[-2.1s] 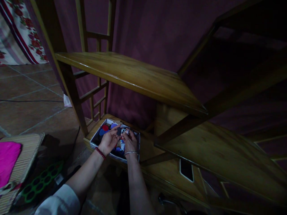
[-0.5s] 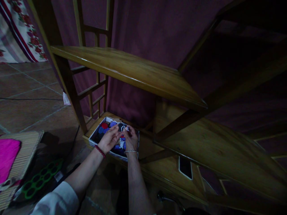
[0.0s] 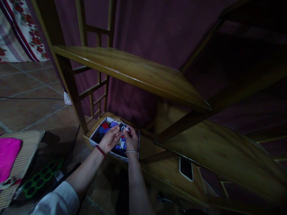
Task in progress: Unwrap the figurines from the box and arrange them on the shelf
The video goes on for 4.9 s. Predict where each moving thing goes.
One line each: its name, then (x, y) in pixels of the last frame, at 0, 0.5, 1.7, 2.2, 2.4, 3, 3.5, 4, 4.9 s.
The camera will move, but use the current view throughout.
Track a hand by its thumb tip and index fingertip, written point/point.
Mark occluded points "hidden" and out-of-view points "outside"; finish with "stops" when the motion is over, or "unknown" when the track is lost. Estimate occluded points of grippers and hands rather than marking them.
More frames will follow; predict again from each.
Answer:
right hand: (125, 130)/(126, 126) (123, 130)/(124, 127) (123, 130)/(125, 128) (124, 129)/(125, 128) (123, 129)/(125, 129) (123, 129)/(123, 131) (124, 129)/(124, 133) (122, 130)/(124, 131) (122, 132)/(122, 131)

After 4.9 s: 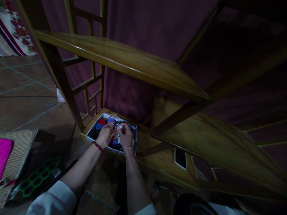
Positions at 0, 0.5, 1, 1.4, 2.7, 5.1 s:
right hand: (119, 127)/(119, 126) (119, 128)/(119, 126) (118, 129)/(118, 126) (118, 131)/(118, 128) (112, 131)/(113, 128) (116, 126)/(118, 122)

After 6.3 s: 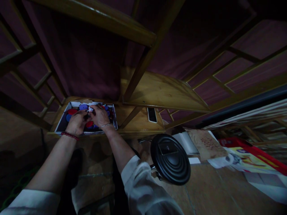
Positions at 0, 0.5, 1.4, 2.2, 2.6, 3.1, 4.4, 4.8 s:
right hand: (89, 113)/(89, 107) (89, 112)/(89, 106) (89, 112)/(88, 107) (90, 110)/(89, 104) (92, 107)/(92, 103) (93, 107)/(93, 101) (92, 108)/(90, 103) (92, 108)/(90, 101)

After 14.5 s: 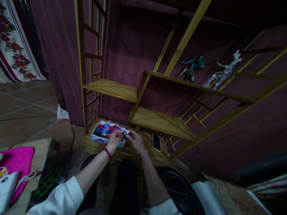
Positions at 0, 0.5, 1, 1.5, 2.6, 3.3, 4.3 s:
small black-and-white figurine: (126, 133) (132, 134) (142, 129) (149, 119) (144, 109) (142, 108) (141, 108)
left hand: (123, 136)/(123, 133) (128, 136)/(128, 133) (138, 132)/(138, 128) (144, 126)/(147, 121) (143, 118)/(145, 112) stops
right hand: (127, 136)/(125, 132) (132, 136)/(131, 133) (142, 131)/(142, 128) (148, 120)/(148, 118) (144, 110)/(143, 109) stops

